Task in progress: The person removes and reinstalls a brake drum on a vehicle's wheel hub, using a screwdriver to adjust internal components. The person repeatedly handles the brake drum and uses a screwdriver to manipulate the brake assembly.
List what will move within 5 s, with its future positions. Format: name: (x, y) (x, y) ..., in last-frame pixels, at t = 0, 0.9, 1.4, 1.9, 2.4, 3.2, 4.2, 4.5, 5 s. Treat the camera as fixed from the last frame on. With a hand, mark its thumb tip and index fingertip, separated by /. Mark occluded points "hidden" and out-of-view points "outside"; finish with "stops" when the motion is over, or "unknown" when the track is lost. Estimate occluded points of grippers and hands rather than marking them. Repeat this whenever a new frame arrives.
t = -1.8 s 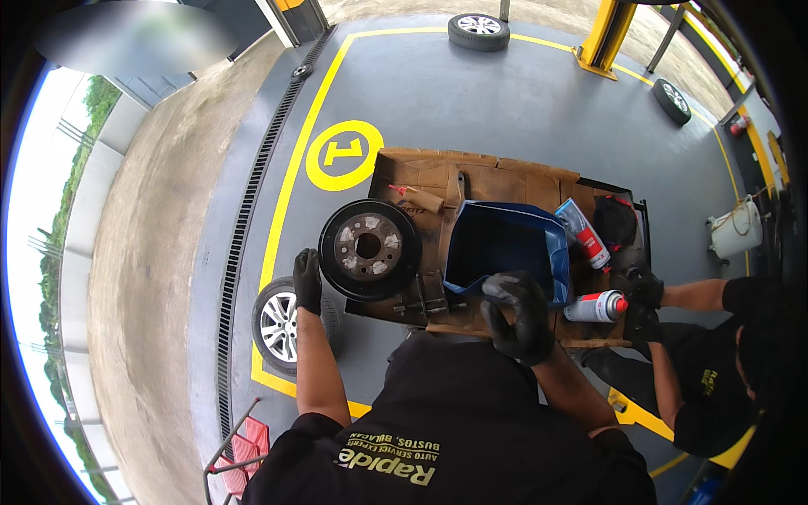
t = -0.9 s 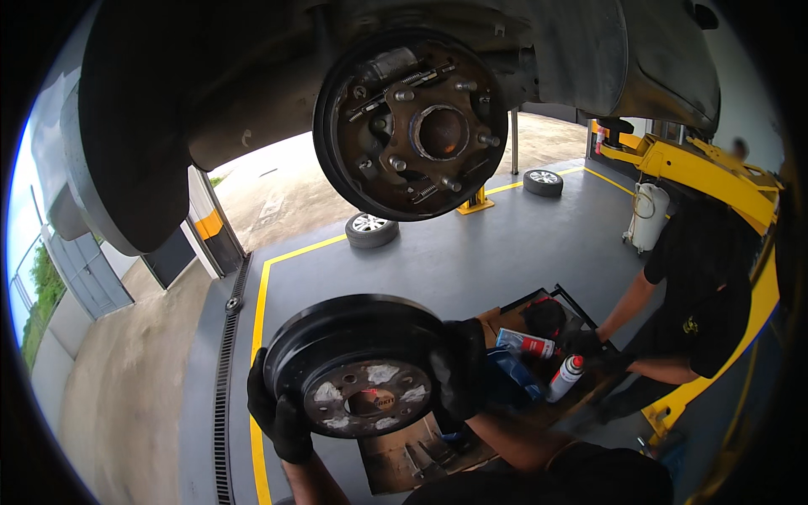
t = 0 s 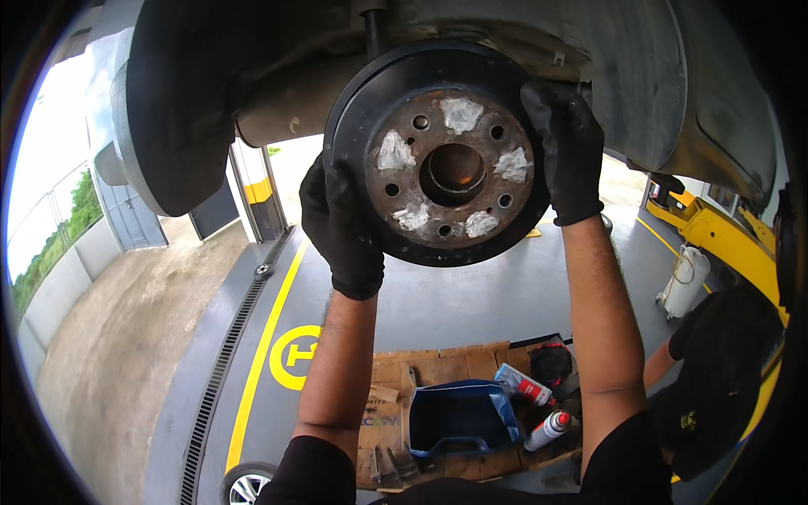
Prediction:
black brake drum: (442, 158) (444, 152) (449, 150) (451, 154) (447, 151) (488, 157) (426, 229) (345, 400) (336, 431)
left hand: (333, 176)/(337, 155) (343, 184)/(332, 167) (353, 127)/(332, 98) (373, 85)/(347, 54) (325, 127)/(314, 93) (335, 165)/(336, 128) (295, 238)/(262, 161) (285, 399)/(281, 379) (292, 421)/(296, 413)
right hand: (538, 100)/(533, 94) (513, 78)/(522, 69) (525, 100)/(519, 68) (492, 193)/(513, 152) (540, 162)/(568, 120) (519, 148)/(530, 116) (543, 241)/(576, 194) (394, 403)/(400, 379) (352, 431)/(368, 420)

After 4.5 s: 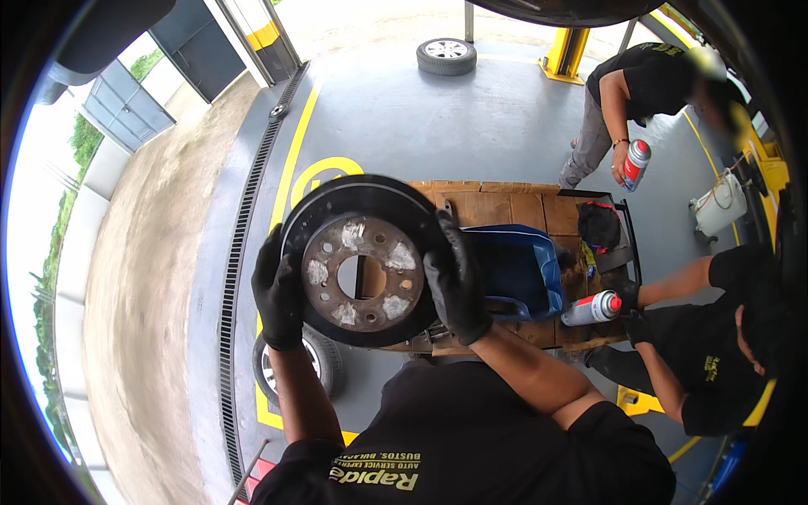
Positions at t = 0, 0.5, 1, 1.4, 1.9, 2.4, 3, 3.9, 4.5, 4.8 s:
black brake drum: (362, 263) (360, 282) (387, 275) stops
left hand: (289, 255)/(284, 227) (310, 270)/(314, 258) (334, 246)/(341, 241) (310, 244)/(311, 240) (307, 173)/(291, 148) unknown
right hand: (432, 252)/(440, 216) (376, 276)/(394, 262) (585, 338)/(593, 332) (585, 319)/(598, 311) (693, 306)/(712, 286) unknown

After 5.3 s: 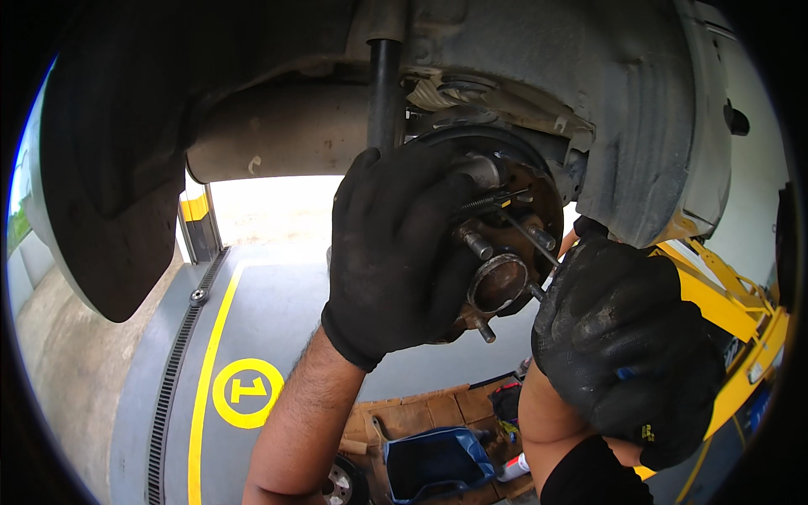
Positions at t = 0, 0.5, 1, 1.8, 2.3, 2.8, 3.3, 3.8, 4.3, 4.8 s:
black brake drum: (346, 485) (346, 485) (346, 485) (346, 485) (346, 485) (329, 488) (318, 490) (416, 429) (458, 252) (461, 252)
screwdriver with blue and black handle: (554, 260) (542, 271) (544, 267) (534, 450) (444, 497) outside hidden hidden hidden hidden
left hand: (451, 247)/(467, 182) (433, 214)/(445, 160) (427, 216)/(438, 157) unknown
right hand: (672, 432)/(679, 406) (664, 449)/(666, 431) (655, 448)/(648, 433) (566, 462)/(568, 440) outside/(489, 504) outside (341, 462)/(355, 462) (500, 414)/(520, 381) (572, 227)/(568, 207) (554, 170)/(538, 152)

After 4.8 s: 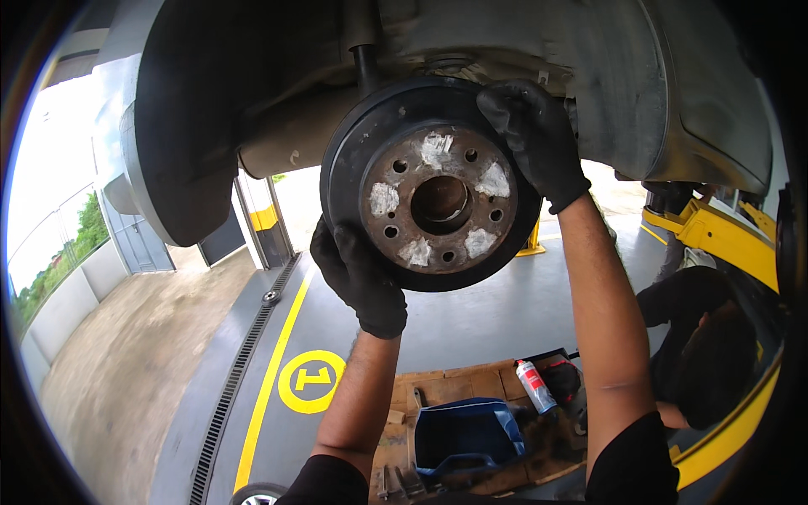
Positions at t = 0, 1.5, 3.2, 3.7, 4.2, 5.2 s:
black brake drum: (432, 187) (436, 186) (416, 183) (436, 204) (461, 209) (375, 246)
left hand: (335, 232)/(336, 215) (348, 198)/(325, 161) unknown
right hand: (488, 102)/(486, 96) (498, 105)/(482, 69) (406, 354)/(431, 312) (515, 160)/(514, 129) (527, 156)/(530, 133) (409, 500)/(427, 490)

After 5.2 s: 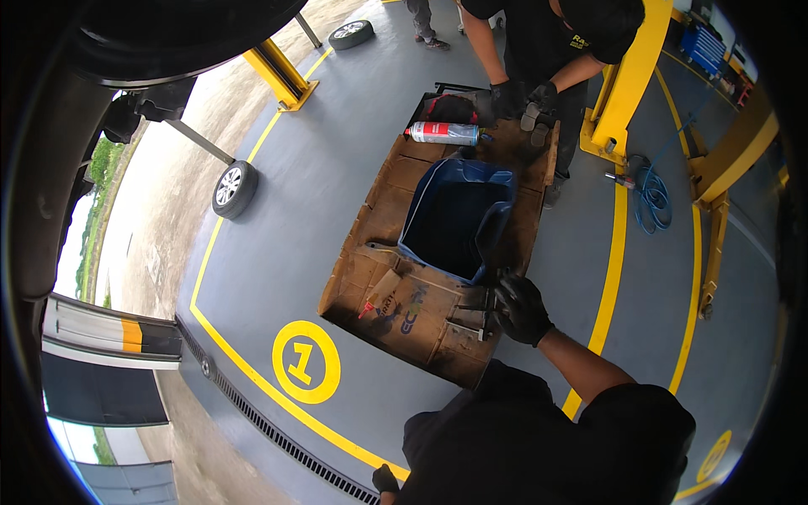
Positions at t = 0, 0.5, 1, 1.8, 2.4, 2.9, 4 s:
left hand: (387, 465)/(387, 468) (309, 289)/(300, 275) (345, 274)/(344, 279) (347, 272)/(346, 280) (348, 271)/(344, 280) (348, 265)/(348, 273) (350, 305)/(352, 311)
right hand: (500, 313)/(499, 287) (506, 334)/(529, 319) (491, 336)/(500, 333) (493, 336)/(501, 331) (492, 332)/(501, 331) (497, 330)/(502, 332) (525, 308)/(523, 307)

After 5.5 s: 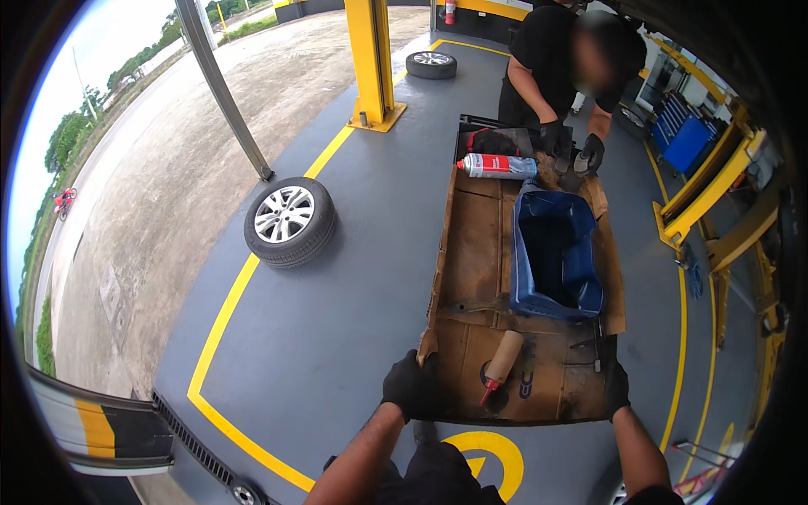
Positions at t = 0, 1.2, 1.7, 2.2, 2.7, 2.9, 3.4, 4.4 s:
cardboard-lined tool cart: (530, 271) (489, 230) (502, 224) (482, 162) (452, 121) stops
dark gray sandpaper piece: hidden hidden hidden (458, 108) (402, 134) (419, 106) hidden hidden
left hand: (437, 357)/(424, 361) (455, 203)/(457, 198) (413, 216)/(420, 218) (381, 156)/(410, 130) (376, 131)/(414, 113) (399, 100)/(430, 82) unknown
right hand: (614, 359)/(602, 363) (551, 166)/(557, 171) (527, 170)/(532, 178) (476, 103)/(478, 115) (408, 145)/(413, 142) (441, 106)/(438, 122) unknown

